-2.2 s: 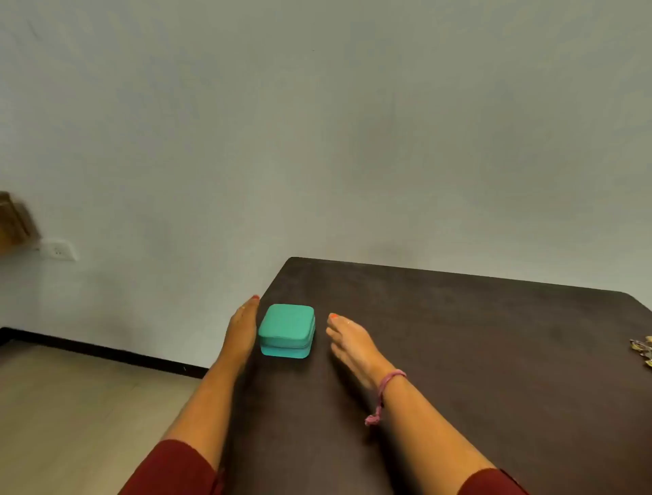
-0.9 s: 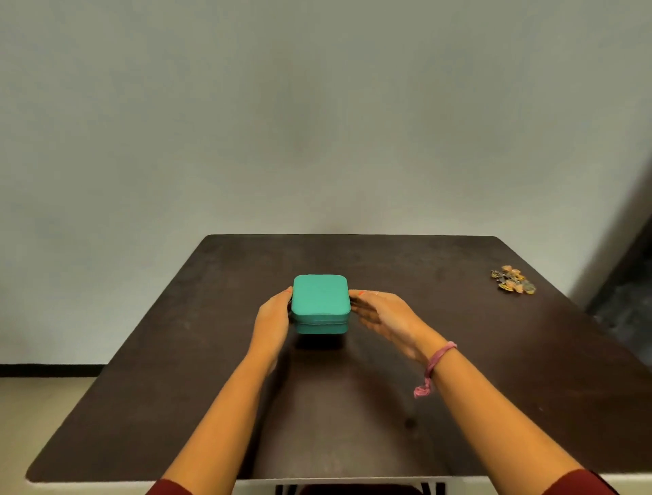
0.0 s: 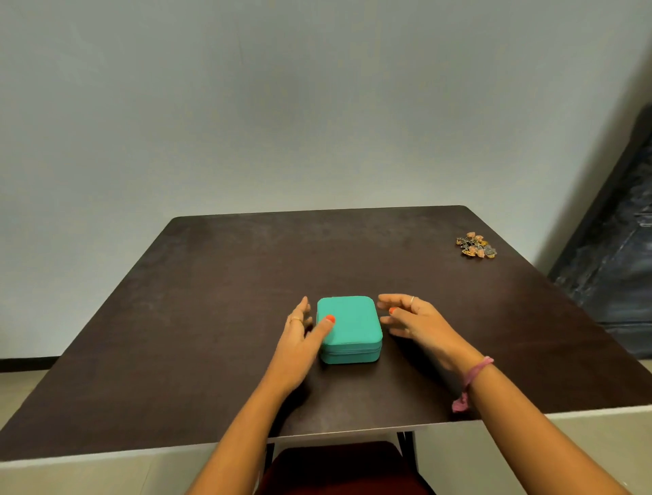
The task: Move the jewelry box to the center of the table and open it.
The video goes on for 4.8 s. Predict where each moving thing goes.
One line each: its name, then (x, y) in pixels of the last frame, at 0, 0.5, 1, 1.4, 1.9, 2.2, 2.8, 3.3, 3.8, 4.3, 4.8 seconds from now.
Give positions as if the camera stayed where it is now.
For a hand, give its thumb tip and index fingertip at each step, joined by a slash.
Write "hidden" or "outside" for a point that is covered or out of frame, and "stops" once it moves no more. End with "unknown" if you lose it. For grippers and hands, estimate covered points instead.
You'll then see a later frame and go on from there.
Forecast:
left hand: (336, 317)/(309, 296) (355, 362)/(326, 291) (355, 361)/(326, 291) (355, 361)/(326, 292) (355, 362)/(326, 292) (354, 360)/(322, 290) (356, 382)/(308, 304) (337, 357)/(331, 358) (307, 329)/(303, 331) (316, 297)/(322, 297) (313, 293)/(315, 283)
right hand: (392, 308)/(377, 298) (366, 302)/(350, 300) (363, 300)/(353, 304) (371, 294)/(364, 301) (393, 350)/(383, 351) (361, 371)/(353, 364) (378, 302)/(376, 290) (361, 311)/(356, 293) (361, 312)/(357, 293) (361, 313)/(357, 293) (350, 327)/(351, 292)

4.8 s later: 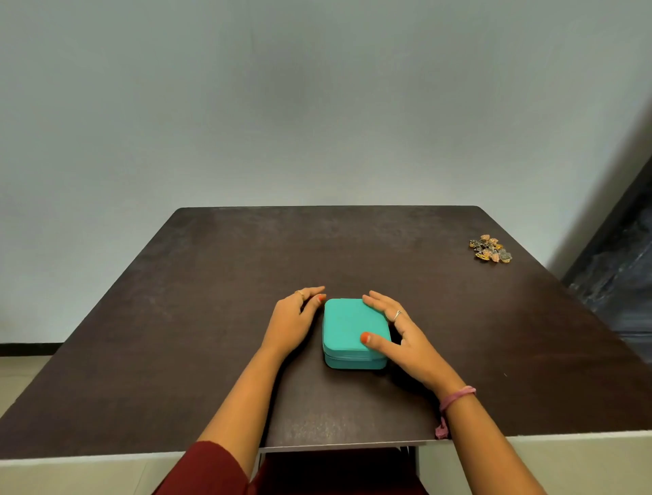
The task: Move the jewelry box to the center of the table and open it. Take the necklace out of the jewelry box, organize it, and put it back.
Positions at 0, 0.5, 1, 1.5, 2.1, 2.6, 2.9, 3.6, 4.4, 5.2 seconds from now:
teal jewelry box: (356, 333) (357, 331) (357, 314) (352, 310) (350, 312) (350, 311) (350, 311) (340, 311) (329, 308) (329, 308)
gold necklace with ring pendant: hidden hidden (359, 296) (359, 296) (356, 299) (355, 297) (355, 294) (351, 297) (341, 281) (397, 251)
left hand: (320, 294)/(322, 284) (327, 294)/(335, 296) (320, 307)/(326, 298) (318, 310)/(332, 275) (323, 308)/(329, 275) (323, 309)/(329, 275) (324, 309)/(328, 275) (316, 309)/(323, 274) (301, 289)/(308, 278) (298, 296)/(307, 285)
right hand: (359, 333)/(361, 296) (375, 353)/(367, 298) (391, 254)/(362, 285) (382, 276)/(379, 279) (368, 271)/(367, 277) (373, 271)/(375, 267) (370, 273)/(375, 267) (367, 264)/(372, 264) (364, 228)/(364, 231) (409, 180)/(409, 185)

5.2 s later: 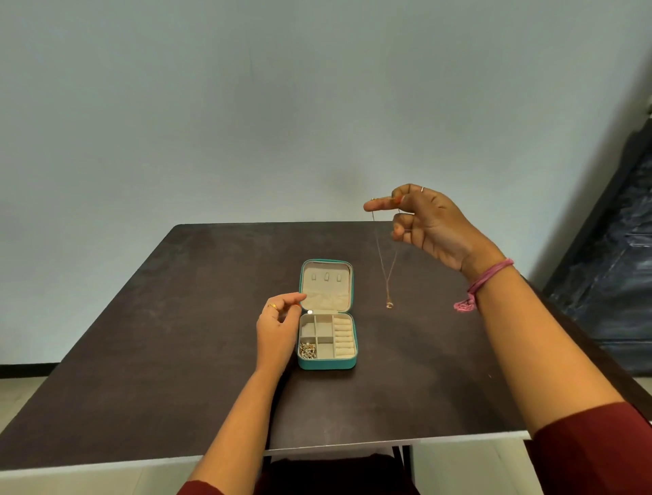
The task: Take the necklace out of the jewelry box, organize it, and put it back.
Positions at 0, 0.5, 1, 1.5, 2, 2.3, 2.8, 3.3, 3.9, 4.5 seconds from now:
gold necklace with ring pendant: (386, 260) (395, 255) (400, 250) (420, 263) (427, 272) (428, 270) (430, 289) (428, 293) (414, 319) (393, 330)
left hand: (296, 306)/(304, 295) (366, 336)/(366, 292) (397, 331)/(376, 292) (393, 294)/(398, 282) (385, 300)/(388, 298) (380, 305)/(386, 307) (384, 333)/(390, 319) (391, 349)/(391, 331) (397, 381)/(390, 370) (392, 387)/(398, 380)
right hand: (396, 198)/(395, 202) (417, 193)/(418, 198) (428, 195)/(434, 196) (453, 202)/(446, 204) (460, 205)/(452, 208) (454, 183)/(464, 193) (437, 202)/(430, 194) (435, 215)/(424, 206) (412, 255)/(406, 250) (376, 289)/(371, 292)

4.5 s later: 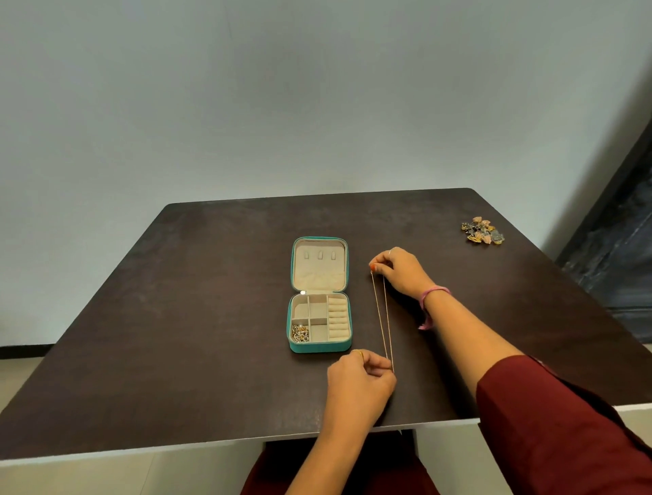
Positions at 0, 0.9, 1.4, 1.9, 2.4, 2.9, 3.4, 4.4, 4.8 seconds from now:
silver chain necklace: (300, 333) (300, 333) (300, 333) (300, 333) (293, 335) (295, 337) (297, 339) (305, 300) (303, 301)
left hand: (388, 371)/(394, 364) (393, 372)/(393, 367) (315, 340)/(302, 318) (320, 342)/(299, 326) (314, 346)/(290, 321) (315, 345)/(291, 323) (314, 344)/(288, 323) (280, 295)/(286, 278) (300, 280)/(300, 278)
right hand: (374, 265)/(370, 269) (377, 270)/(371, 270) (375, 251)/(367, 248) (312, 313)/(305, 315) (295, 330)/(295, 324) (296, 335)/(297, 339) (298, 328)/(299, 333) (300, 228)/(295, 233) (296, 229)/(291, 235)

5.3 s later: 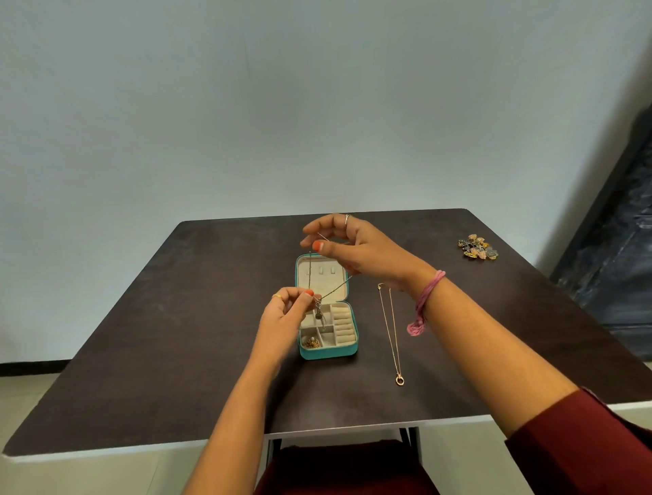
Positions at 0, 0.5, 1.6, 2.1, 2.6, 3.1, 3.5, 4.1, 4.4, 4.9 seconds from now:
silver chain necklace: (319, 293) (348, 278) (349, 257) (405, 227) (403, 250) (390, 249) (381, 256) (373, 253) (368, 254) (379, 259)
left hand: (308, 291)/(312, 292) (353, 306)/(351, 283) (309, 260)/(317, 244) (293, 267)/(301, 256) (286, 279)/(289, 265) (288, 293)/(290, 279) (343, 303)/(351, 289) (377, 261)/(380, 243) (364, 263)/(374, 244) (369, 257)/(376, 245)
right hand: (315, 244)/(305, 233) (331, 223)/(306, 194) (399, 254)/(388, 248) (483, 176)/(475, 175) (483, 179)/(475, 200) (433, 222)/(406, 192) (405, 219)/(363, 188) (402, 183)/(372, 167) (410, 182)/(391, 170) (381, 234)/(363, 236)

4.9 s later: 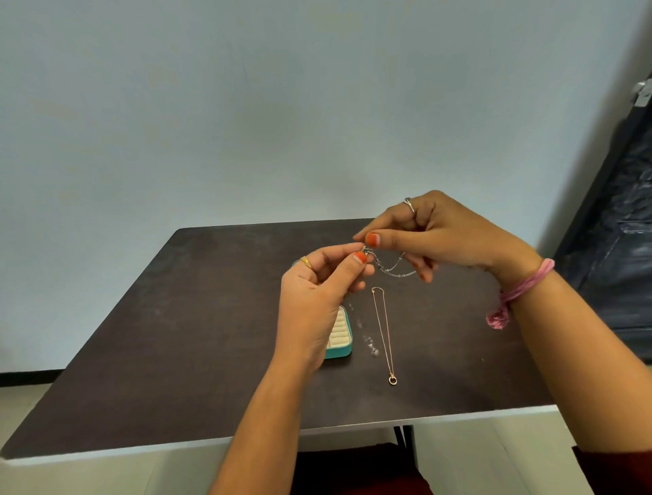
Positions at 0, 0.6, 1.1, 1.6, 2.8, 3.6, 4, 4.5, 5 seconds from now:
silver chain necklace: (369, 258) (357, 284) (357, 293) (357, 293) (342, 297) (331, 308) (330, 304) (324, 306) (325, 312)
left hand: (359, 257)/(366, 246) (357, 274)/(363, 271) (351, 284)/(360, 278) (349, 281)/(355, 283) (331, 290)/(323, 271) (324, 300)/(316, 271) (332, 280)/(338, 282) (316, 280)/(319, 290) (299, 270)/(311, 277)
right hand: (370, 236)/(354, 237) (364, 269)/(364, 264) (358, 277)/(352, 278) (359, 268)/(354, 272) (350, 271)/(357, 264) (341, 298)/(334, 296) (338, 287)/(337, 287) (338, 295)/(335, 292) (338, 325)/(346, 324)

